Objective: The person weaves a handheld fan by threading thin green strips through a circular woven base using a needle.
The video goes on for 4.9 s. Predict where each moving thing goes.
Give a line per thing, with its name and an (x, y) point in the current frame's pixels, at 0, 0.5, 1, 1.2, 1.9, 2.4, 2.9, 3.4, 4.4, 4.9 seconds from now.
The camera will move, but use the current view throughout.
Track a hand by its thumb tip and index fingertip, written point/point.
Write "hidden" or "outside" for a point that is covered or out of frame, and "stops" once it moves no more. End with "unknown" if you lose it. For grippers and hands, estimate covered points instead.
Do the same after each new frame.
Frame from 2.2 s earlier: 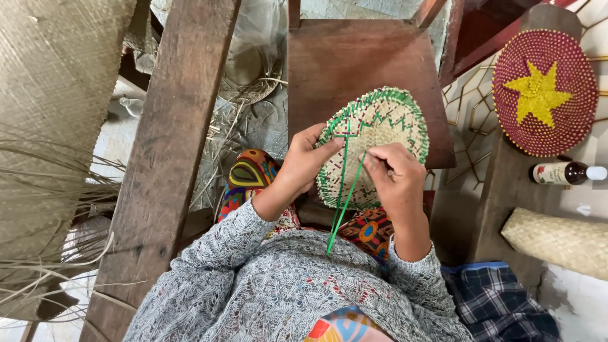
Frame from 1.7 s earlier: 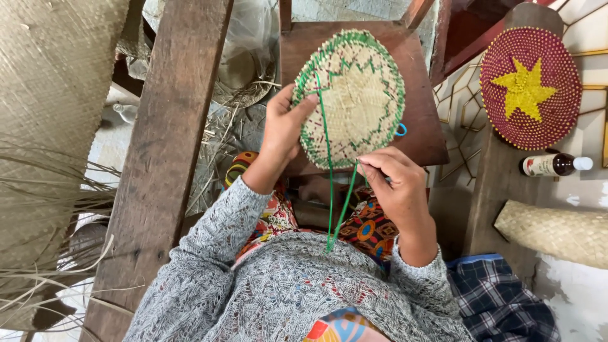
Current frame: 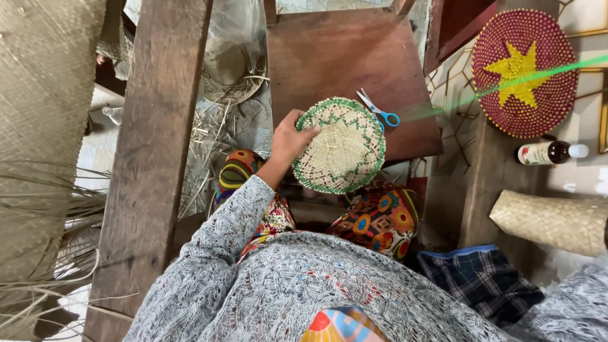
round woven fan base with green trim: (338, 145) (339, 152) (353, 136) (355, 140) (362, 151) (355, 145) (325, 117) (322, 127) (329, 145) (322, 146)
thin green strip: hidden (342, 59) (255, 137) (225, 102) (279, 91) (271, 204) (286, 174) (315, 207) (368, 123) (407, 133)
left hand: (317, 133)/(308, 118) (323, 131)/(314, 129) (326, 117)/(321, 116) (327, 116)/(323, 116) (340, 146)/(336, 128) (332, 144)/(330, 123) (310, 108)/(302, 90) (300, 116)/(304, 105) (303, 123)/(311, 109) (293, 125)/(304, 86)

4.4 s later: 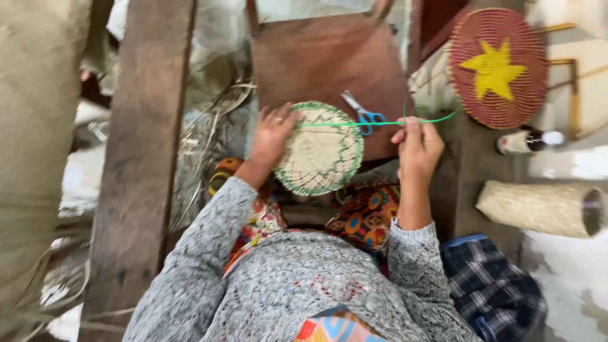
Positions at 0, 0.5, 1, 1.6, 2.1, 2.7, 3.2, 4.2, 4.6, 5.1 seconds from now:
round woven fan base with green trim: (319, 148) (313, 149) (316, 143) (316, 143) (316, 143) (316, 143) (303, 148) (319, 167) (314, 182) (316, 185)
thin green strip: (356, 124) (394, 132) (384, 162) (391, 135) (386, 132) (239, 127) (317, 79) (349, 64) (393, 62) (392, 75)
metal needle: hidden hidden (404, 159) (420, 158) hidden hidden hidden (334, 151) stops
left hand: (293, 128)/(299, 114) (283, 130)/(291, 92) (386, 144)/(396, 135) (372, 142)/(374, 139) (349, 115)/(345, 116) (269, 187)/(265, 187) (278, 151)/(255, 128) (310, 134)/(311, 128) (320, 144)/(320, 142) (322, 151)/(321, 150)
right hand: (408, 120)/(398, 120) (448, 140)/(438, 137) (403, 137)/(394, 140) (416, 139)/(408, 135) (402, 145)/(398, 143) (339, 137)/(338, 140) (325, 142)/(325, 145) (342, 124)/(342, 132) (360, 122)/(360, 124) (354, 119)/(354, 124)

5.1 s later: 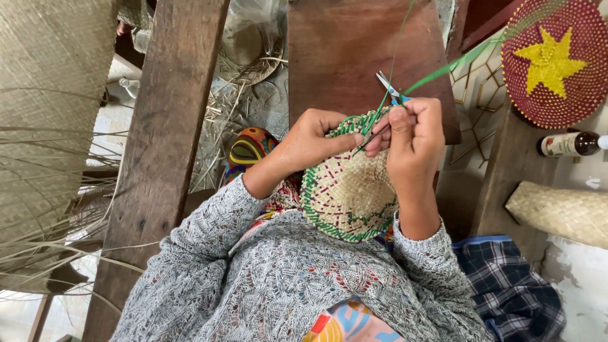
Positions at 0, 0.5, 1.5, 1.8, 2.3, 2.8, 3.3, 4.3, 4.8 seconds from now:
round woven fan base with green trim: (356, 176) (357, 174) (361, 179) (381, 136) (378, 136) (374, 135) (374, 126) (358, 115) (350, 118)
thin green strip: (456, 65) (478, 58) (386, 26) (440, 62) (359, 47) (362, 13) (350, 19) (305, 35) (337, 172)
metal needle: (369, 142) (369, 140) (350, 162) (359, 130) (352, 139) (355, 145) (346, 142) hidden hidden
left hand: (360, 140)/(358, 139) (349, 165)/(358, 139) (345, 160)/(360, 132) (353, 126)/(357, 108) (353, 129)/(348, 114) (357, 130)/(351, 121) (341, 124)/(337, 117) (336, 111)/(329, 109) (327, 100)/(325, 99)
right hand: (403, 109)/(400, 114) (402, 108)/(399, 116) (369, 125)/(372, 128) (363, 141)/(367, 148) (352, 153)/(360, 157) (356, 159)/(363, 161) (346, 157)/(346, 166) (344, 150)/(347, 146) (360, 243)/(366, 243)

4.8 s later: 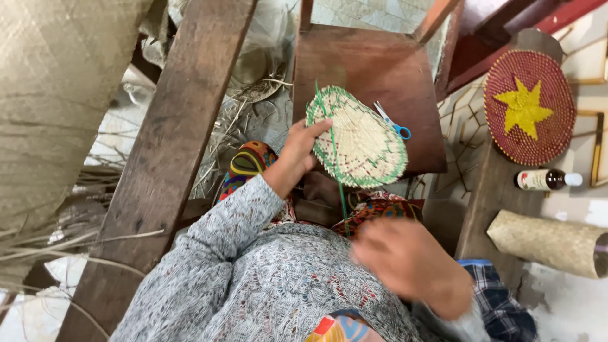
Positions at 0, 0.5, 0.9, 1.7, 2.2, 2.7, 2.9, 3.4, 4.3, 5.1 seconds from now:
round woven fan base with green trim: (354, 138) (352, 115) (381, 123) (376, 141) (373, 141) (381, 135) (382, 140) (381, 138) (378, 145) (371, 142)
thin green strip: (340, 185) (342, 185) (347, 197) (344, 210) (342, 198) (346, 200) (357, 148) (354, 181) (337, 233) (325, 218)
left hand: (332, 120)/(328, 120) (312, 111)/(310, 112) (360, 139)/(358, 134) (361, 154)/(357, 154) (357, 149)/(352, 151) (350, 135)/(347, 131) (353, 138)/(350, 134) (353, 134)/(349, 130) (349, 137)/(346, 132) (337, 136)/(335, 133)
right hand: (359, 254)/(363, 253) outside (389, 135)/(385, 124) (383, 142)/(388, 148) (368, 147)/(375, 146) (354, 162)/(363, 167) (354, 160)/(361, 166) (350, 203)/(362, 210) (354, 172)/(364, 196) (340, 189)/(357, 207)

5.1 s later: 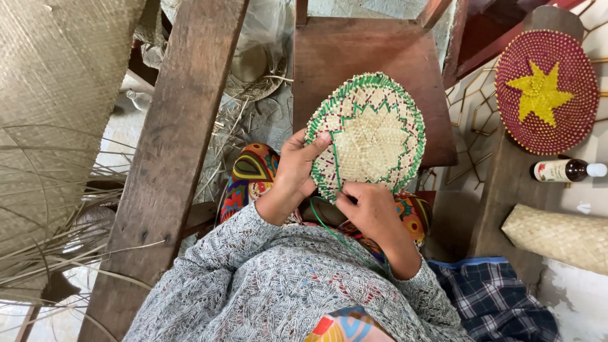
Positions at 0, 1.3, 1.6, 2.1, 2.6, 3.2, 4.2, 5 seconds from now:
round woven fan base with green trim: (366, 139) (332, 106) (336, 121) (347, 122) (347, 136) (344, 134) (355, 143) (355, 143)
thin green strip: (323, 219) (347, 161) (348, 202) (343, 153) (357, 164) (351, 151) (299, 90) (319, 102)
left hand: (331, 134)/(329, 131) (303, 102)/(297, 100) (305, 115)/(302, 110) (324, 129)/(319, 119) (325, 135)/(333, 126) (328, 153)/(328, 137) (338, 144)/(343, 141) (288, 84)/(292, 80)
right hand: (337, 189)/(355, 207) (403, 164)/(379, 147) (376, 152)/(361, 140) (347, 173)/(347, 153) (403, 88)/(388, 82) (350, 160)/(356, 153) (343, 155)/(344, 157) (381, 160)/(381, 161)

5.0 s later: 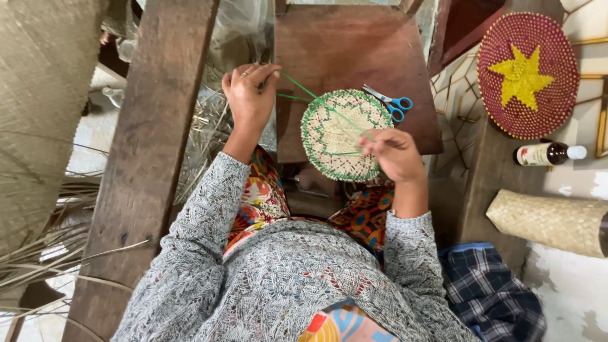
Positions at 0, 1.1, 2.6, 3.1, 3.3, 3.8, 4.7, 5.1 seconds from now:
round woven fan base with green trim: (347, 135) (347, 135) (345, 139) (359, 126) (362, 129) (363, 138) (340, 153) (338, 163)
thin green strip: (309, 92) (351, 34) (335, 156) (417, 89) (426, 81) (399, 52) (349, 75) (358, 75)
metal needle: hidden hidden (361, 164) (363, 158) (364, 142) (363, 139) (350, 146) (350, 148)
left hand: (275, 74)/(280, 70) (309, 93)/(313, 87) (336, 173)/(327, 162) (337, 168)/(333, 157) (337, 170)/(334, 158) (333, 169)/(331, 157) (331, 159)/(327, 152) (328, 158)/(323, 155)
right hand: (373, 149)/(373, 150) (371, 137)/(376, 134) (349, 161)/(346, 165) (400, 141)/(397, 143) (396, 123)/(398, 127) (392, 118)/(393, 123) (368, 126)/(370, 129) (366, 133)/(373, 134)

